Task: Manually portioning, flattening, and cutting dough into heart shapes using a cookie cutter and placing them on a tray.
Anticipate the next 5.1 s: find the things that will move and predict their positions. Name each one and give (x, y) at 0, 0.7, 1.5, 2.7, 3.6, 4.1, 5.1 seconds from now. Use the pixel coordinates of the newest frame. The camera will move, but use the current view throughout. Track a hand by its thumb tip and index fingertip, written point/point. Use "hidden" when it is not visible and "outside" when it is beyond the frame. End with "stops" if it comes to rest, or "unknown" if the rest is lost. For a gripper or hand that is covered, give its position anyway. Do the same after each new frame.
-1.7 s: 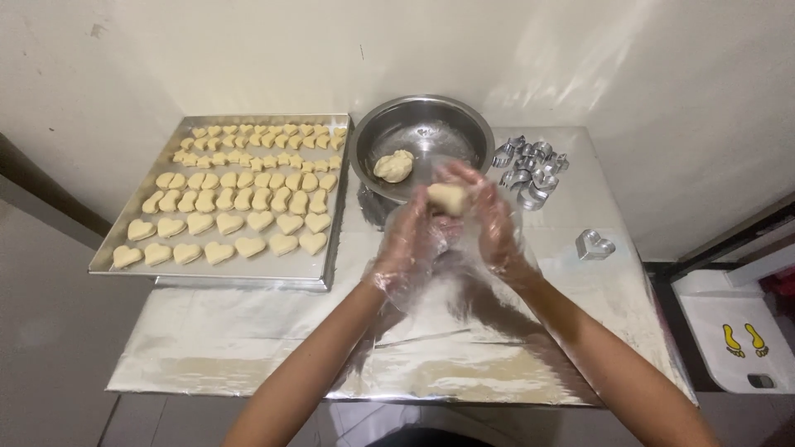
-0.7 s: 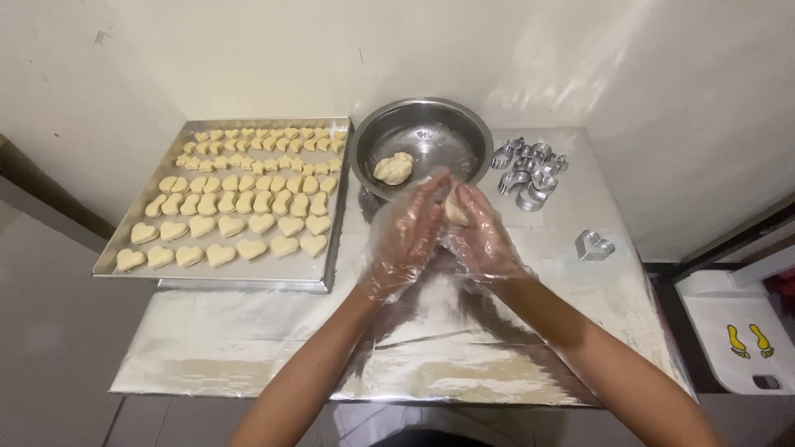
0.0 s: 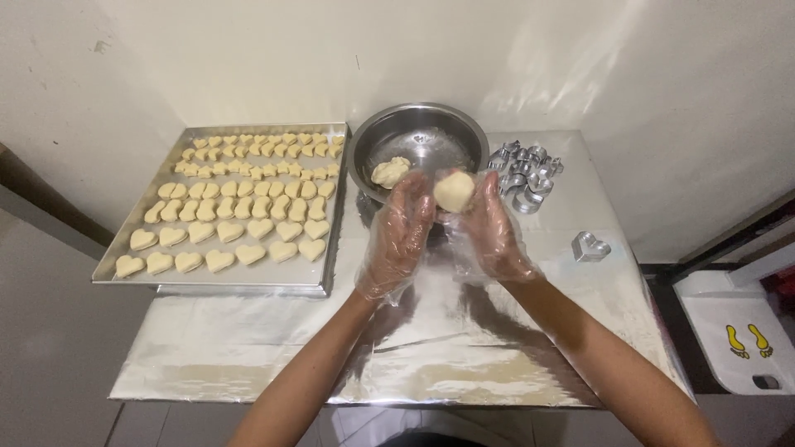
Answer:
smooth round piece of dough: (453, 191) (421, 211) (412, 201) (433, 213) (439, 284) (431, 294) (431, 294)
left hand: (435, 194)/(433, 175) (413, 188)/(419, 182) (426, 198)/(415, 174) (430, 197)/(444, 181) (454, 279)/(458, 257) (410, 219)/(414, 208) (342, 192)/(344, 192)
right hand: (497, 172)/(444, 171) (495, 180)/(467, 156) (485, 172)/(458, 153) (429, 216)/(457, 155) (519, 161)/(513, 133) (461, 192)/(449, 183) (377, 292)/(362, 248)

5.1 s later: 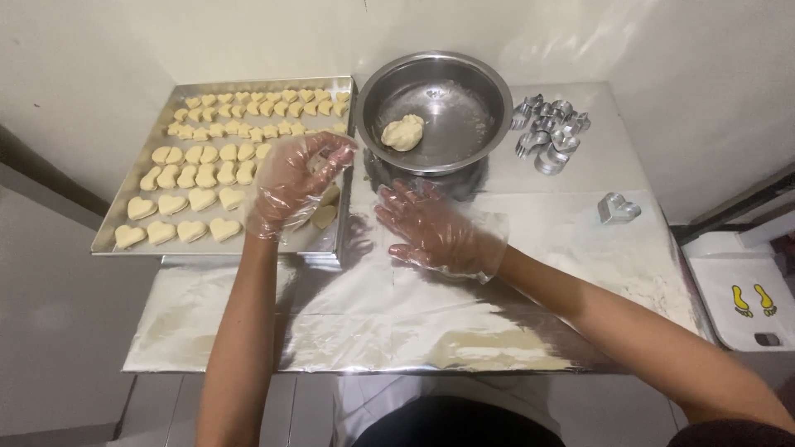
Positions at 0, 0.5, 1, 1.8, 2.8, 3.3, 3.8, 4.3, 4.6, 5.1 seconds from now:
left hand: (353, 147)/(355, 148) (358, 146)/(359, 145) (351, 165)/(352, 164) (351, 159)/(352, 162) (355, 164)/(353, 167) (355, 150)/(354, 156) (362, 158)/(356, 162) (371, 156)/(365, 161) (379, 166)/(373, 168) (373, 165)/(366, 167)
right hand: (390, 257)/(373, 211) (382, 260)/(367, 203) (404, 258)/(376, 216) (398, 276)/(385, 223) (432, 243)/(412, 208) (382, 258)/(376, 205) (447, 230)/(400, 195) (417, 267)/(415, 216) (422, 266)/(415, 216) (430, 245)/(410, 216)

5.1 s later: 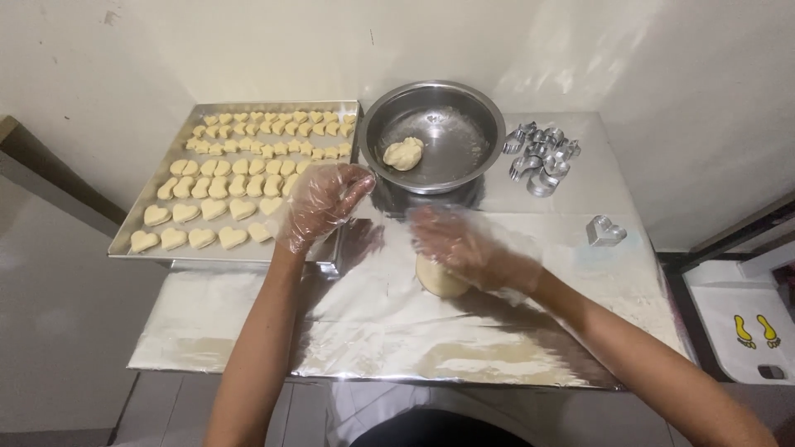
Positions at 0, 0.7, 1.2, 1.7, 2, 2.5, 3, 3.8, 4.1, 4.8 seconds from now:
heart-shaped metal cookie cutter: (605, 231) (605, 231) (585, 220) (568, 210) (460, 240) (446, 257) (448, 256) (448, 262) stops
left hand: (376, 180)/(369, 182) (373, 183)/(367, 182) (369, 182)/(365, 180) (370, 182)/(367, 180) (376, 189)/(372, 189) (404, 206)/(399, 205) (445, 263)/(424, 251) (444, 264)/(429, 254) (447, 253)/(426, 255) (447, 244)/(420, 245)
right hand: (427, 257)/(409, 229) (397, 279)/(384, 234) (568, 230)/(579, 185) (546, 224)/(572, 217) (451, 254)/(465, 233) (429, 284)/(438, 256) (459, 257)/(455, 248) (447, 264)/(448, 254) (454, 268)/(456, 260) (453, 265)/(453, 262)

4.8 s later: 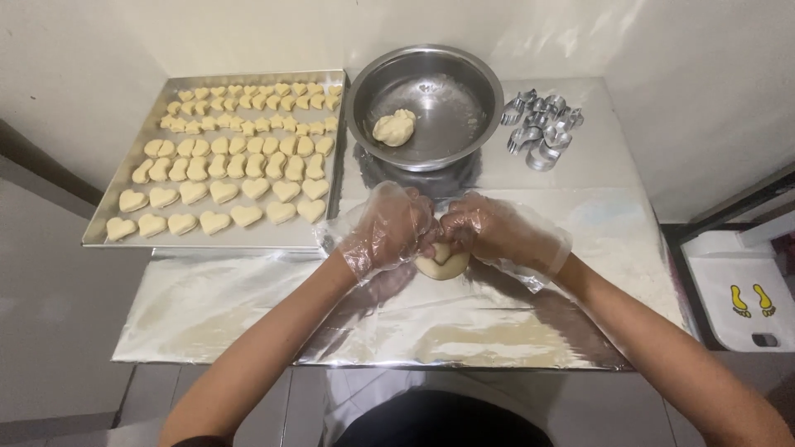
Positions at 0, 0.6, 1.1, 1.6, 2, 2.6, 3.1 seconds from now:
left hand: (441, 228)/(412, 230) (403, 231)/(427, 220) (433, 232)/(430, 218) (431, 246)/(441, 209) (419, 202)/(436, 198) (413, 214)/(436, 203) (410, 240)/(435, 198)

